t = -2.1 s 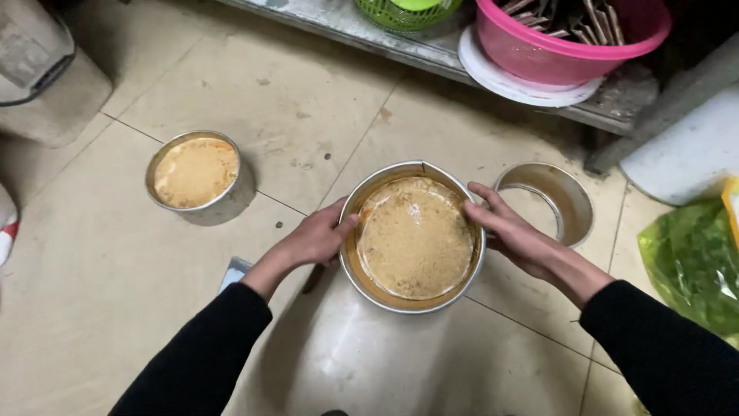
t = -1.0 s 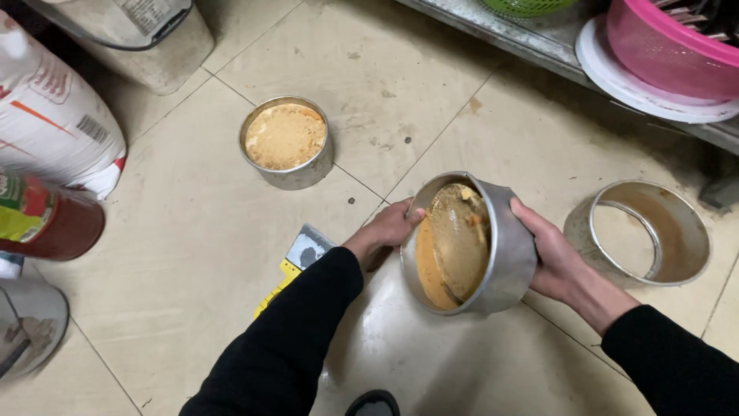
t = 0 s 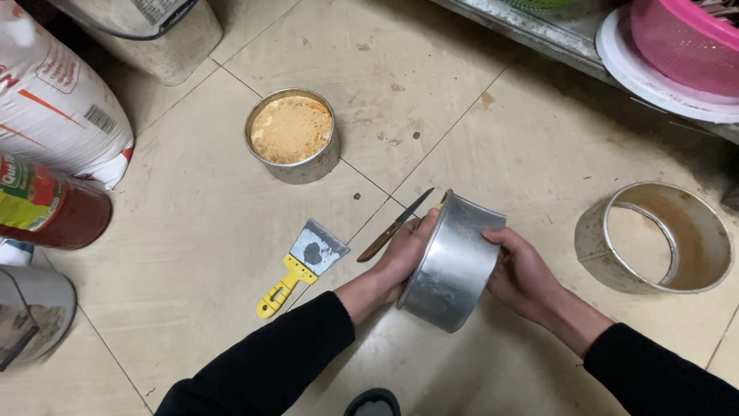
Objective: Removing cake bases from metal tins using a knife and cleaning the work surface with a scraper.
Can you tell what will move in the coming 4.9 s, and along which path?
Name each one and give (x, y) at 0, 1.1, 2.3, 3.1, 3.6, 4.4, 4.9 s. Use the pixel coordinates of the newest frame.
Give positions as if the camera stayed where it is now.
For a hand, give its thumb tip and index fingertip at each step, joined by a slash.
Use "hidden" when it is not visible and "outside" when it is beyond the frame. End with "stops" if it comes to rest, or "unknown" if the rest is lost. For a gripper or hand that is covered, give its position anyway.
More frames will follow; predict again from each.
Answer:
wide round metal cake tin: (453, 261) (488, 244) (455, 141) (411, 128) stops
large crumb-coated tin base disc: (431, 246) (431, 237) (246, 229) stops
narrower round metal cake tin: (292, 136) (292, 136) (292, 136) (292, 136) (288, 130) (602, 285) (587, 312)
small crumb-coated tin base disc: (291, 129) (291, 129) (291, 129) (291, 129) (286, 122) (546, 272) (528, 303)
left hand: (439, 207)/(420, 224) (406, 219)/(402, 222) (260, 268)/(264, 229) (260, 219)/(257, 194) (284, 157)/(275, 166) (531, 323)/(513, 343) (514, 247)/(536, 269)
right hand: (489, 232)/(469, 243) (507, 203)/(508, 241) (520, 139)/(488, 149) (469, 126)/(453, 136) (443, 172)/(441, 171) (648, 273)/(618, 264) (587, 311)/(564, 306)

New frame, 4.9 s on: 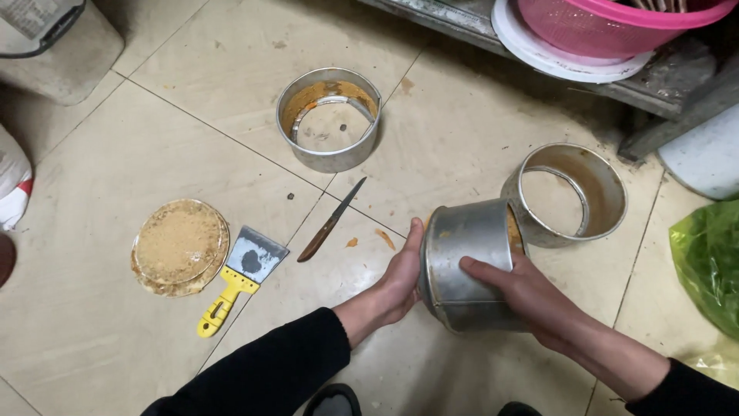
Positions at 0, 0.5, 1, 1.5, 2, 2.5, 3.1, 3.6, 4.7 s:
narrower round metal cake tin: (476, 266) (488, 271) (515, 281) (540, 278) (535, 273) (521, 262) (457, 233) (446, 240) (383, 221)
small crumb-coated tin base disc: (427, 268) (432, 276) (441, 280) (385, 280) (427, 272) (358, 221) (230, 174) (230, 170) (228, 177)
left hand: (413, 221)/(441, 238) (435, 251)/(446, 250) (416, 255)/(430, 257) (348, 262)/(357, 268) (403, 277)/(404, 275) (324, 228)/(336, 217) (241, 196)/(237, 182) (250, 200)/(242, 204) (316, 240)/(324, 235)
right hand: (471, 264)/(460, 265) (489, 256)/(481, 253) (529, 248)/(515, 254) (564, 243)/(549, 248) (555, 236)/(547, 242) (544, 216)/(532, 223) (487, 181)/(467, 191) (475, 187)/(459, 196) (456, 203)/(430, 227)

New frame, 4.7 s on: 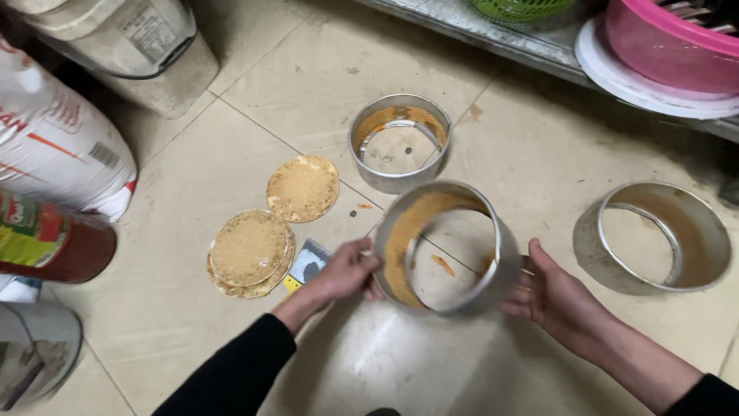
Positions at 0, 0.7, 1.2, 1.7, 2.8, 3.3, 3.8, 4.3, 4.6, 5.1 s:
large crumb-coated tin base disc: (251, 247) (251, 247) (251, 247) (251, 247) (251, 247) (256, 247) (230, 243) (428, 314) (549, 344) (571, 338)
narrower round metal cake tin: (446, 248) (509, 169) (514, 181) stops
wooden-handled knife: (390, 238) (390, 238) (390, 238) (390, 238) (390, 238) (390, 238) (390, 238) (390, 238) (408, 248) (377, 247)
left hand: (379, 261)/(387, 256) (479, 179)/(471, 184) (589, 319)/(577, 270) (552, 279)/(570, 272) (267, 230)/(258, 222) (252, 231)/(239, 210) (225, 223)/(220, 213) (420, 283)/(422, 274) (419, 268)/(414, 257) (378, 264)/(372, 250)
right hand: (533, 242)/(499, 263) (601, 281)/(563, 277) (561, 263)/(526, 244) (549, 322)/(542, 296) (505, 267)/(462, 267) (452, 274)/(431, 279) (448, 269)/(426, 277) (468, 307)/(453, 296) (596, 348)/(577, 340) (611, 369)/(587, 347)

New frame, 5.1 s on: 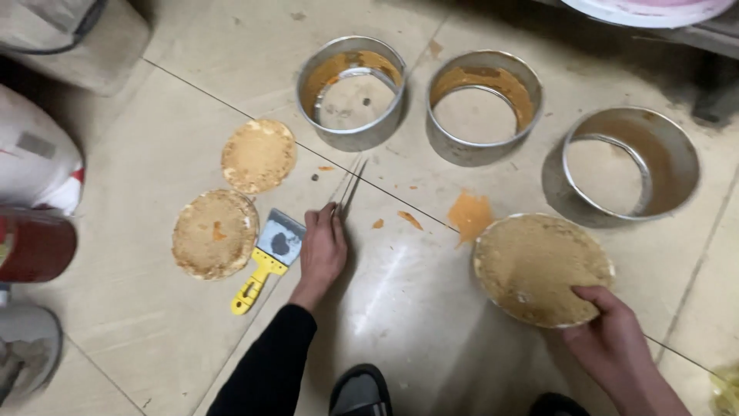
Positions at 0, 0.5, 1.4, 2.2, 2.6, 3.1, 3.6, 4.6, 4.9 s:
large crumb-coated tin base disc: (543, 269) (539, 270) (544, 275) (567, 284) (593, 285) (563, 257) (576, 258) (563, 260) (566, 261)
wooden-handled knife: (342, 201) (330, 206) (418, 233) (453, 258) (504, 294) (495, 310) (496, 304) (482, 294) (493, 300)
left hand: (338, 219)/(332, 204) (326, 215)/(322, 218) (403, 248)/(402, 245) (442, 275)/(437, 273) (488, 320)/(501, 298) (489, 328)/(498, 306) (491, 319)/(497, 301) (479, 306)/(486, 291) (485, 312)/(494, 297)
right hand: (580, 295)/(558, 276) (576, 292)/(569, 279) (584, 299)/(566, 278) (615, 298)/(596, 286) (616, 311)/(601, 299) (588, 279)/(567, 261) (601, 284)/(584, 264) (592, 288)/(565, 273) (600, 287)/(569, 273)

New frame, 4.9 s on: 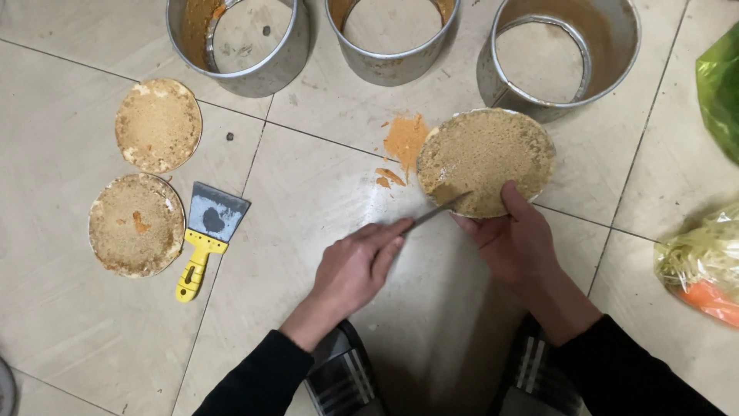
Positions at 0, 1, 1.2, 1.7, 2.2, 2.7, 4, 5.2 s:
large crumb-coated tin base disc: (485, 163) (481, 166) (482, 165) (478, 168) (476, 172) (474, 175) (474, 182) (460, 172)
wooden-handled knife: (416, 222) (401, 211) (413, 220) (412, 216) (407, 217) (404, 214) (383, 199) (396, 184)
left hand: (400, 239)/(412, 221) (386, 227)/(399, 210) (395, 234)/(410, 217) (392, 233)/(408, 217) (388, 230)/(403, 216) (385, 227)/(400, 214) (369, 213)/(383, 198) (424, 206)/(404, 232)
right hand: (516, 182)/(490, 175) (518, 183)/(491, 178) (521, 184)/(495, 179) (518, 182)/(493, 176) (519, 184)/(493, 180) (517, 186)/(492, 183) (516, 189)/(495, 185) (494, 200)/(478, 193)

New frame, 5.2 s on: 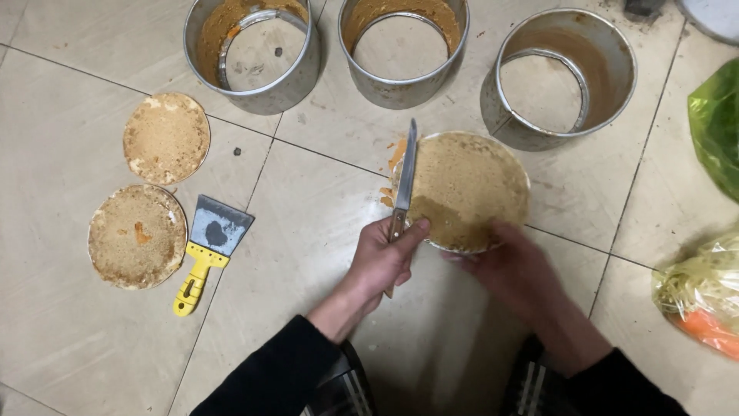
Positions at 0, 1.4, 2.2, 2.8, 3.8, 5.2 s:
large crumb-coated tin base disc: (464, 192) (489, 189) (487, 193) (485, 197) (486, 191) (477, 199)
wooden-handled knife: (402, 202) (402, 222) (409, 229) (391, 214) (414, 237) (406, 226)
left hand: (429, 224)/(409, 249) (396, 237)/(401, 226) (395, 237)/(403, 230) (384, 222)/(386, 217) (404, 245)/(410, 234) (397, 233)/(402, 228)
right hand: (496, 220)/(480, 213) (518, 210)/(504, 200) (515, 212)/(499, 203) (512, 213)/(497, 209) (512, 211)/(492, 205) (510, 214)/(493, 204)

